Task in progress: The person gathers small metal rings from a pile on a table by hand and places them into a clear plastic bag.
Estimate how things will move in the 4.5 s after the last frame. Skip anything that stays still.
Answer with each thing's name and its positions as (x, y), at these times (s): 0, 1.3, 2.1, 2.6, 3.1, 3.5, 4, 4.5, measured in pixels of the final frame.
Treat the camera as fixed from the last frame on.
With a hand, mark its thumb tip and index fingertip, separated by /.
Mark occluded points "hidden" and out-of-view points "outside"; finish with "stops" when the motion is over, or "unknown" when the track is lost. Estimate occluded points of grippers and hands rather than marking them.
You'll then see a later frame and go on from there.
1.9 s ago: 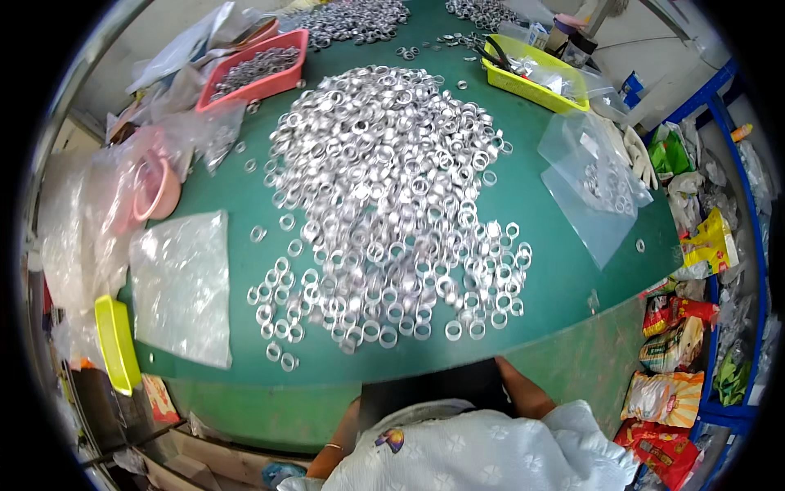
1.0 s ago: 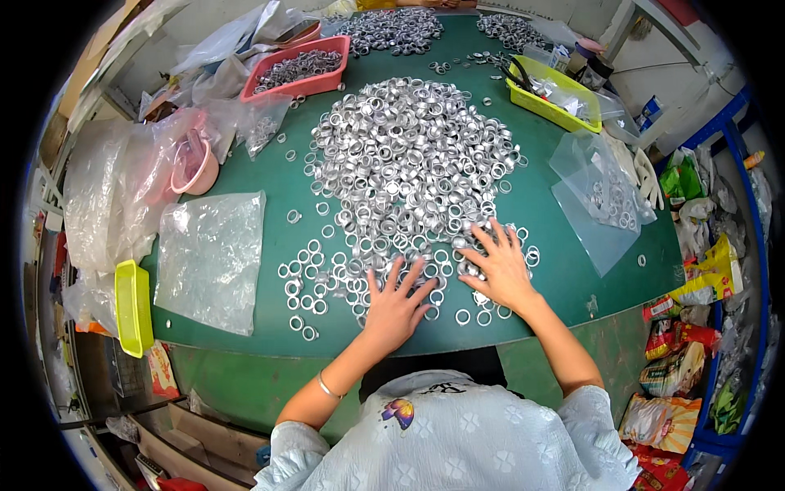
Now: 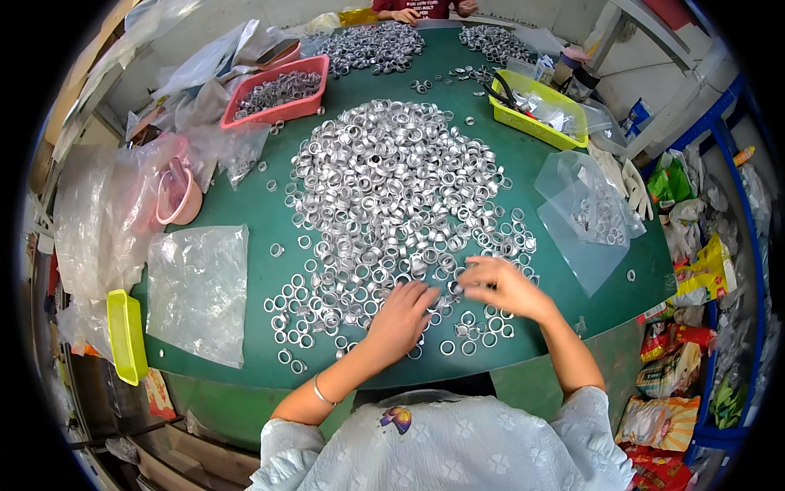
handful of silver metal rings: hidden (474, 243) (434, 250) (439, 252) (430, 261) (440, 287) (451, 294) (446, 293)
silver metal ring: hidden hidden (470, 229) (459, 247) (491, 232) hidden hidden hidden
left hand: (429, 320)/(436, 292) (447, 272)/(443, 255) (433, 256)/(429, 226) (443, 265)/(428, 233) (421, 250)/(444, 241) (456, 269)/(464, 293) (457, 279)/(473, 273) (448, 269)/(466, 270)
right hand: (468, 300)/(463, 285) (475, 239)/(471, 237) (476, 228)/(470, 233) (452, 257)/(446, 241) (470, 237)/(477, 215) (452, 243)/(457, 236) (499, 219)/(505, 216) (474, 238)/(477, 235)

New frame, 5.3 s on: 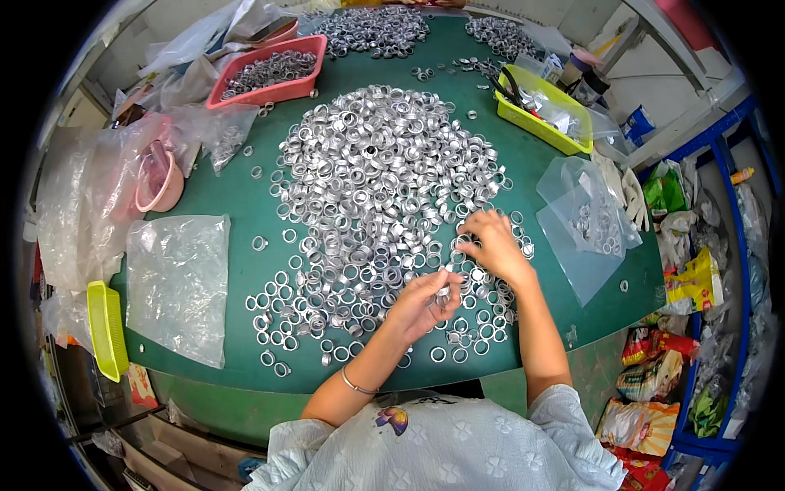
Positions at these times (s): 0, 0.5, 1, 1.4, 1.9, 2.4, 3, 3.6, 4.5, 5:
handful of silver metal rings: (442, 295) (447, 301) (438, 285) (434, 279) (437, 294) (433, 290) (434, 290) (430, 292) (431, 286) (439, 283)
left hand: (445, 278)/(461, 271) (453, 287)/(467, 271) (434, 268)/(450, 262) (425, 259)/(444, 247) (445, 278)/(451, 262) (430, 266)/(442, 256) (438, 267)/(444, 253) (431, 270)/(438, 256) (437, 275)/(438, 253) (443, 276)/(445, 255)
right hand: (463, 240)/(467, 232) (462, 225)/(466, 213) (460, 224)/(457, 211) (459, 244)/(449, 235) (446, 222)/(448, 210) (436, 212)/(438, 200) (452, 196)/(453, 190) (448, 245)/(453, 208) (480, 236)/(485, 231) (485, 212)/(489, 206)

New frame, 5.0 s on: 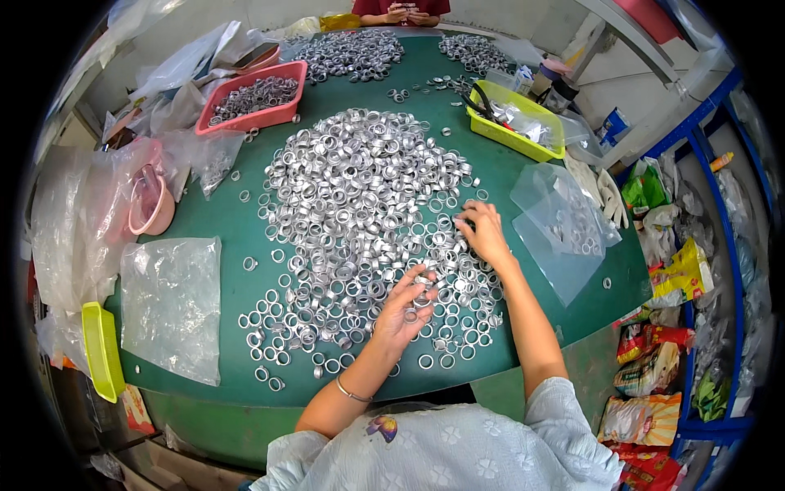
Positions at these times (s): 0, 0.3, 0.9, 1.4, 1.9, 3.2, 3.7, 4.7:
handful of silver metal rings: (418, 295) (421, 300) (419, 312) (429, 315) (427, 307) (433, 321) (412, 310) (444, 337)
left hand: (422, 287)/(422, 268) (418, 280)/(429, 267) (424, 292)/(431, 281) (434, 298)/(442, 288) (427, 283)/(440, 280) (426, 299)/(448, 292) (396, 288)/(412, 282) (437, 311)/(465, 319)
right hand: (459, 224)/(462, 219) (451, 270)/(448, 268) (475, 273)/(475, 261) (438, 262)/(438, 247) (439, 283)/(433, 271) (460, 276)/(453, 269) (469, 295)/(473, 285) (433, 286)/(439, 278)

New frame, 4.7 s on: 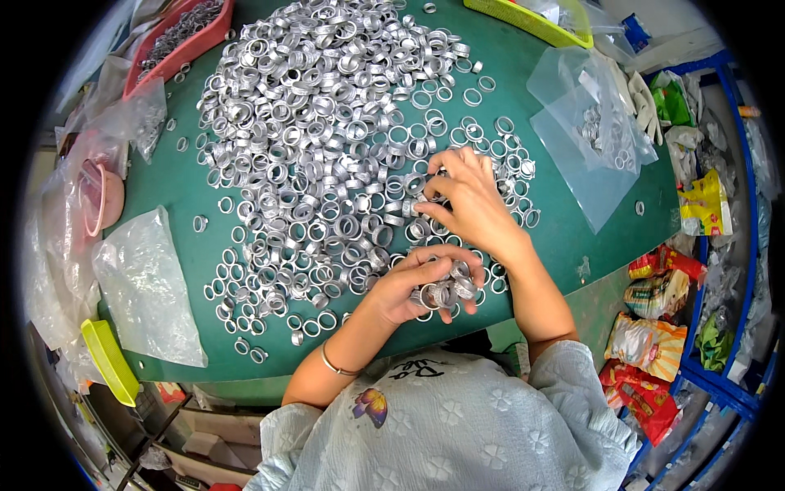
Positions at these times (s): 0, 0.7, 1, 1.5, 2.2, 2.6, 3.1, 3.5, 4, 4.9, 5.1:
handful of silver metal rings: (446, 290) (449, 284) (448, 275) (440, 259) (409, 234) (411, 229) (411, 234) (432, 232) (431, 262) (554, 101) (580, 117)
left hand: (436, 254)/(476, 261) (451, 266)/(474, 271) (443, 251)/(469, 252) (430, 235)/(455, 232) (392, 213)/(411, 201) (395, 212)/(413, 197) (397, 219)/(420, 204) (435, 234)/(444, 209) (435, 239)/(442, 203) (560, 68)/(562, 68) (559, 90)/(558, 81)
right hand: (431, 209)/(438, 198) (420, 213)/(418, 192) (441, 212)/(433, 190) (440, 152)/(428, 134) (483, 250)/(473, 238) (478, 269)/(480, 260) (494, 259)/(486, 239) (489, 223)/(467, 206) (457, 236)/(442, 214) (566, 164)/(599, 164) (557, 163)/(586, 160)

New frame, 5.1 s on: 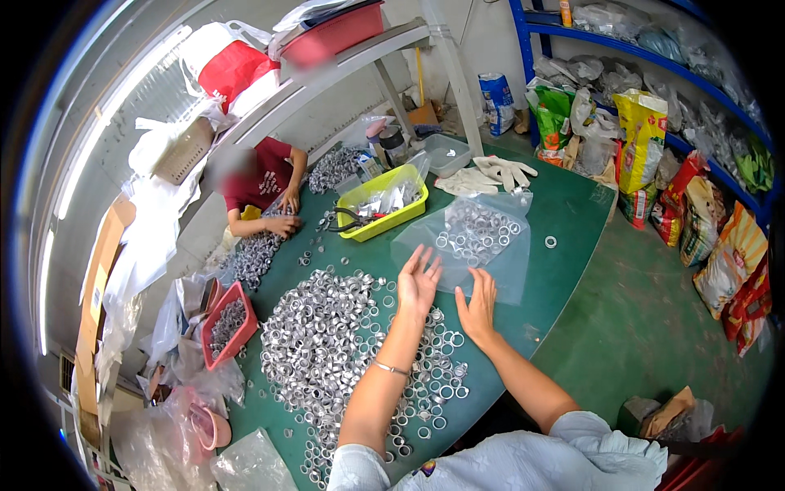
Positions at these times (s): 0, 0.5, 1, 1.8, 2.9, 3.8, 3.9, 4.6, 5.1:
small bunch of silver metal rings: hidden hidden hidden hidden (376, 349) (388, 396) (385, 397) (366, 407) (366, 410)
left hand: (416, 256)/(421, 245) (418, 391)/(406, 373) (419, 394)/(408, 380) (413, 387)/(404, 373) (400, 397)/(385, 382) (373, 386)/(388, 380) (372, 387)/(385, 381) (352, 416)/(359, 380) (352, 415)/(359, 383)
right hand: (458, 290)/(473, 269) (439, 313)/(435, 307) (404, 282)/(398, 277) (386, 320)/(397, 317) (375, 349)/(377, 350) (377, 388)/(371, 384) (372, 399)/(366, 398) (376, 397)/(361, 389) (381, 406)/(361, 391)

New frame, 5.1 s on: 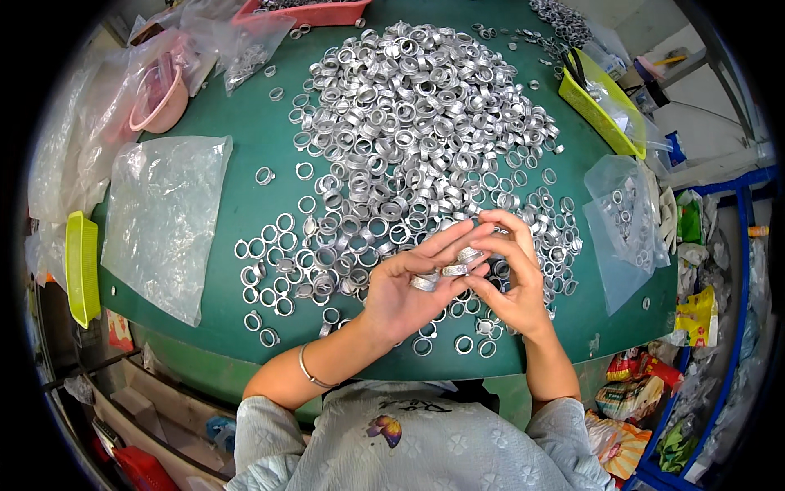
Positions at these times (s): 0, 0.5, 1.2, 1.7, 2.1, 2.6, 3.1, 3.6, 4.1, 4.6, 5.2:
small bunch of silver metal rings: (446, 269) (445, 270) (451, 307) (452, 305) (452, 293) (447, 291) (449, 295) (460, 316) stops
silver metal ring: hidden hidden hidden (421, 173) (476, 244) (480, 243) (476, 256) hidden hidden hidden hidden
left hand: (428, 262)/(469, 224) (434, 258)/(474, 224) (471, 266)/(491, 297) (470, 265)/(491, 289) (449, 241)/(489, 252) (445, 240)/(487, 251) (456, 251)/(486, 263) (483, 279)/(509, 283) (475, 281)/(490, 302) (481, 288)/(500, 303) (483, 294)/(499, 307)
right hand: (466, 281)/(474, 242) (466, 280)/(469, 250) (460, 236)/(455, 199) (429, 207)/(425, 194) (482, 245)/(485, 238) (486, 250)/(486, 240) (480, 261)/(483, 247) (457, 187)/(459, 151) (466, 232)/(455, 205) (442, 259)/(430, 231) (440, 246)/(437, 201)

